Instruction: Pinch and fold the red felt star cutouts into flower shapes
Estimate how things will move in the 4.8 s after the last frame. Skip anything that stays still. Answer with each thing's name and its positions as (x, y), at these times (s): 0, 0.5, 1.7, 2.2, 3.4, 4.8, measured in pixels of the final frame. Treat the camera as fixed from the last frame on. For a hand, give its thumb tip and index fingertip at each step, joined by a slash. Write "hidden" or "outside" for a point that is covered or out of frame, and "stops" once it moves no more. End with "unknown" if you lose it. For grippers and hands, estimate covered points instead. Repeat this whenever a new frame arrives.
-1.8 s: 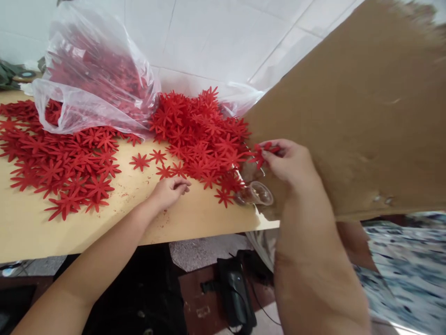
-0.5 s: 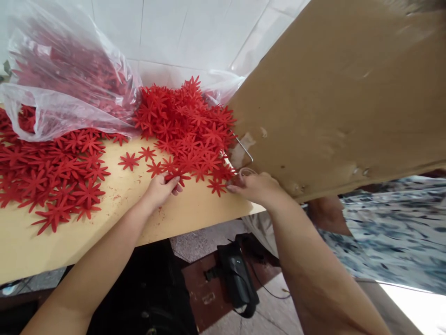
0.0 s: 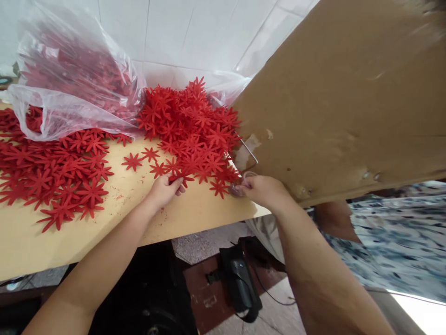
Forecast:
left hand: (182, 179)/(184, 183) (181, 179)/(183, 183) (184, 183)/(187, 185) (186, 178)/(187, 178) (174, 172)/(172, 176) (179, 173)/(180, 173)
right hand: (236, 187)/(246, 194) (234, 192)/(242, 195) (183, 168)/(185, 173) (184, 167)/(190, 179) (236, 184)/(247, 187) (175, 182)/(176, 178)

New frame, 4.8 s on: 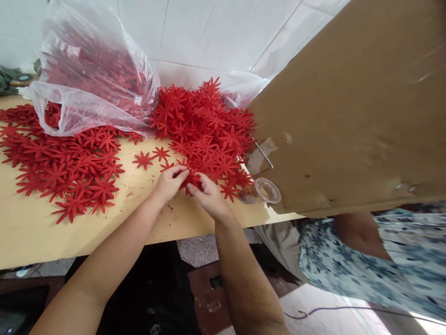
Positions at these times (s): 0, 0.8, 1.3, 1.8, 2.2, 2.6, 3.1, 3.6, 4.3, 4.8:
left hand: (190, 172)/(192, 173) (174, 163)/(172, 167) (184, 171)/(188, 172) (188, 168)/(187, 172) (158, 156)/(160, 157) (185, 166)/(185, 171) (199, 182)/(195, 178) (198, 181)/(196, 177) (185, 170)/(184, 171) (173, 165)/(173, 164)
right hand: (187, 181)/(187, 178) (191, 177)/(193, 188) (191, 179)/(192, 184) (188, 180)/(187, 182) (193, 178)/(195, 179) (192, 177)/(194, 187) (195, 178)/(191, 184) (194, 181)/(192, 184) (194, 180)/(192, 192) (191, 184)/(192, 180)

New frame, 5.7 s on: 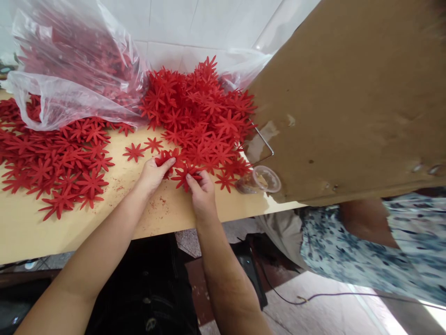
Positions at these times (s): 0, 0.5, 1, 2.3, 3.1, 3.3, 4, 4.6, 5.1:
small stack of red felt stars: (182, 173) (182, 173) (185, 174) (195, 174) (187, 173) (186, 173) (196, 176) (185, 171) (185, 170)
left hand: (179, 158)/(174, 160) (178, 167)/(177, 160) (189, 174)/(189, 169) (193, 175)/(184, 188) (187, 167)/(186, 166) (184, 168)/(186, 165) (161, 148)/(162, 148) (183, 168)/(184, 165) (181, 158)/(177, 164)
right hand: (187, 175)/(189, 175) (191, 172)/(190, 178) (195, 171)/(191, 171) (192, 173)/(190, 173) (189, 172)/(185, 181) (184, 174)/(187, 166) (199, 173)/(201, 175) (191, 171)/(191, 172) (187, 172)/(188, 169)

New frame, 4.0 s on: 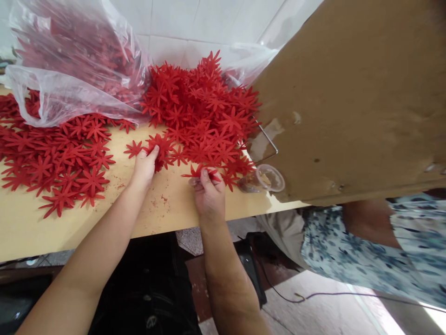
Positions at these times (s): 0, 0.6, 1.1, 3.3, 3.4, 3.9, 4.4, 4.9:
small stack of red felt stars: (198, 174) (187, 169) (187, 168) (187, 173) (188, 173) (189, 173) (196, 179) (192, 179)
left hand: (162, 146)/(163, 145) (185, 166)/(185, 163) (183, 156)/(179, 162) (182, 159)/(179, 160) (182, 159)/(178, 161) (183, 161)/(179, 165) (187, 159)/(179, 168) (185, 167)/(184, 163)
right hand: (201, 171)/(203, 173) (193, 169)/(193, 170) (189, 170)/(190, 167) (190, 171)/(189, 176) (192, 169)/(190, 180) (192, 170)/(190, 172) (200, 167)/(198, 174) unknown

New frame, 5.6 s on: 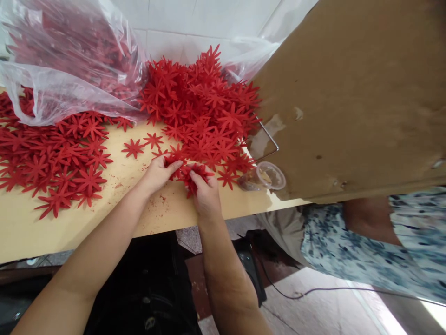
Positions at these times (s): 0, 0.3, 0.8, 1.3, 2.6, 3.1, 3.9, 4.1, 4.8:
small stack of red felt stars: (190, 174) (189, 176) (192, 176) (190, 174) (215, 144) (254, 143) hidden hidden hidden
red felt flower: hidden hidden hidden hidden hidden hidden (230, 131) (263, 126) (248, 136)
left hand: (185, 161)/(184, 162) (191, 165)/(188, 167) (193, 169)/(192, 168) (188, 165)/(188, 166) (174, 150)/(186, 151) (172, 149)/(185, 160) (174, 145)/(192, 156) (188, 162)/(191, 164) (188, 167)/(190, 170)
right hand: (191, 169)/(191, 166) (181, 174)/(185, 168) (199, 169)/(201, 169) (192, 172)/(196, 164) (211, 142)/(215, 136) (240, 136)/(251, 124) (219, 132)/(215, 130) (252, 141)/(260, 138) (253, 133)/(250, 141)

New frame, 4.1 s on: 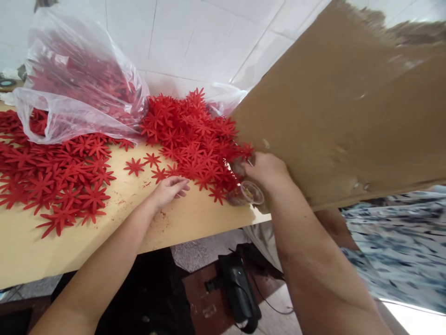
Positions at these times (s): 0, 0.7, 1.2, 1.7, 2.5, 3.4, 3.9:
red felt star cutout: (152, 160) (152, 160) (152, 160) (152, 160) (152, 160) (152, 160) (139, 164)
red felt flower: (245, 152) (234, 159) hidden hidden hidden hidden hidden
left hand: (187, 180)/(189, 182) (186, 184)/(188, 187) (190, 187)/(190, 192) (117, 150)/(132, 151) (127, 150)/(136, 143) (119, 150)/(131, 160) (117, 151)/(136, 151)
right hand: (237, 163)/(243, 161) (237, 157)/(235, 163) (208, 150)/(206, 148) (134, 168)/(132, 166) (164, 157)/(166, 149) (163, 155)/(162, 150) (172, 147)/(167, 147)

